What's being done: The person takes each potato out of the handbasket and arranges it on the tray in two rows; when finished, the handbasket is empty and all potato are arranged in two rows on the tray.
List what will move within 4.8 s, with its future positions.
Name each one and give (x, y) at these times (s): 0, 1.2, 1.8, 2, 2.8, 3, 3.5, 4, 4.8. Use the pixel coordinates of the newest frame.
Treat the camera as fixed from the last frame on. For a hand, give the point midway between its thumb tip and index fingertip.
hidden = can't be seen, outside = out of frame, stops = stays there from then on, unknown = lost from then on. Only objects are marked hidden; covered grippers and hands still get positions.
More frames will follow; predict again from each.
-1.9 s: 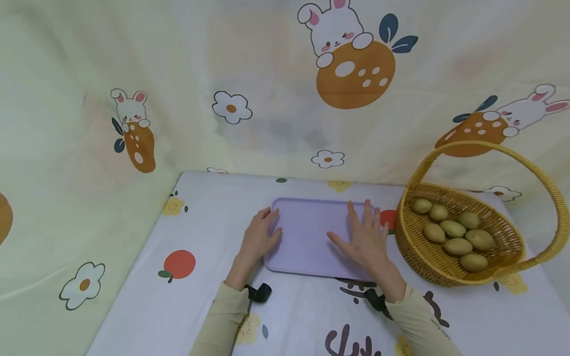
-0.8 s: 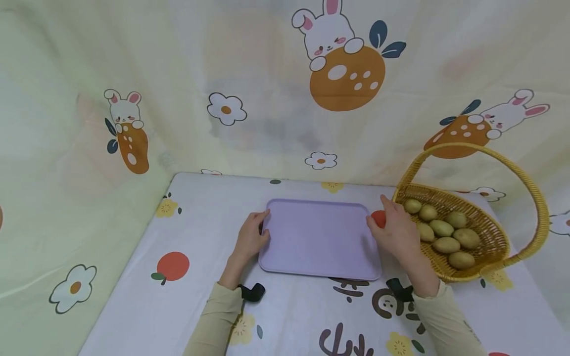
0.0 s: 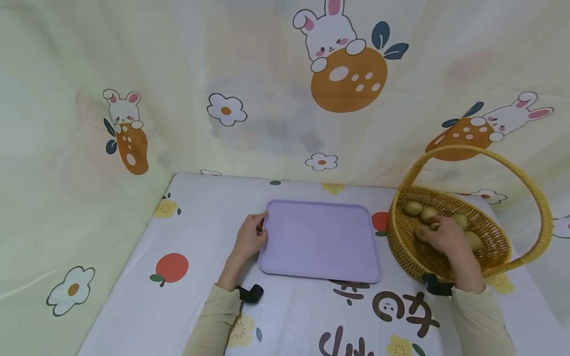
small yellow-brown potato: (421, 233) (414, 234) (410, 237) (410, 236) (410, 224) (410, 223) (407, 218) (393, 214) (350, 212)
right hand: (432, 223) (424, 228) (420, 234) (421, 232) (418, 220) (418, 219) (414, 214) (403, 209) (360, 209)

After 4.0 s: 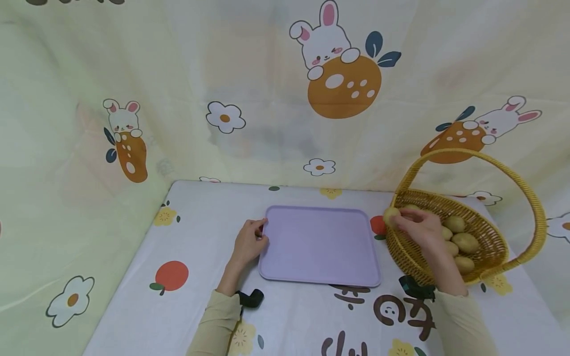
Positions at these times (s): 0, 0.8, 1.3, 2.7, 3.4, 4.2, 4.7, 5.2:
small yellow-brown potato: (391, 217) (349, 216) (325, 222) (288, 227) stops
right hand: (401, 212) (359, 212) (336, 217) (299, 223) (300, 222) (307, 220) (342, 207) (393, 202)

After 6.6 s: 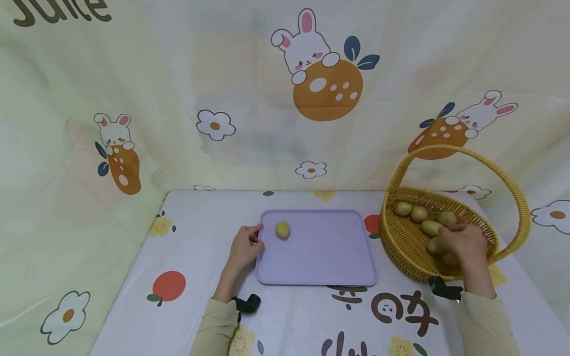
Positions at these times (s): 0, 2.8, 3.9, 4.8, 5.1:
oval yellow-brown potato: (436, 245) (418, 241) (404, 215) (367, 214) (347, 216)
right hand: (450, 228) (424, 233) (413, 210) (378, 206) (358, 208)

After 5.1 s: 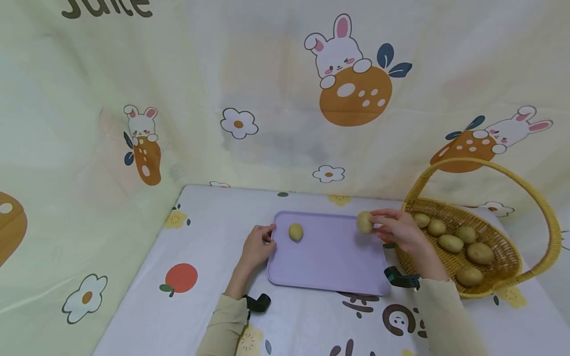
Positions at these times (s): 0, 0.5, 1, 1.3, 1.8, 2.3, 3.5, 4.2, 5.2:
oval yellow-brown potato: (364, 222) (332, 232) (318, 234) (313, 234) stops
right hand: (375, 215) (343, 224) (330, 227) (325, 227) (322, 224) (324, 225) (353, 217) (393, 202) (463, 227)

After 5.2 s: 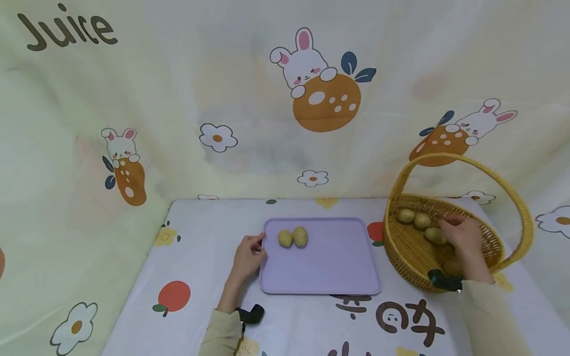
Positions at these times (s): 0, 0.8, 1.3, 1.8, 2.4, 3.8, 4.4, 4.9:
oval yellow-green potato: (436, 235) (430, 237) (427, 238) (420, 231) (410, 222) (386, 213) (360, 214) (334, 227)

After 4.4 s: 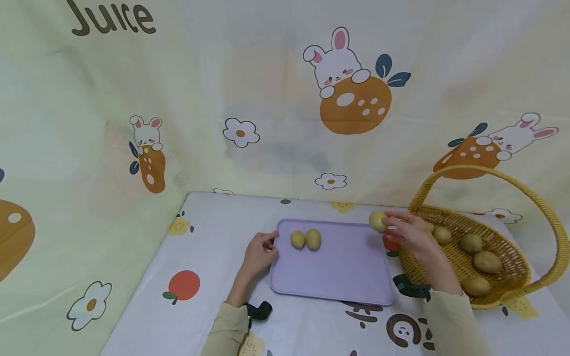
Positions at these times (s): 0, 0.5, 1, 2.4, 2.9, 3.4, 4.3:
oval yellow-green potato: (379, 222) (349, 232) (335, 239) (330, 241) stops
right hand: (387, 215) (359, 229) (346, 234) (343, 237) (343, 238) (346, 237) (396, 211)

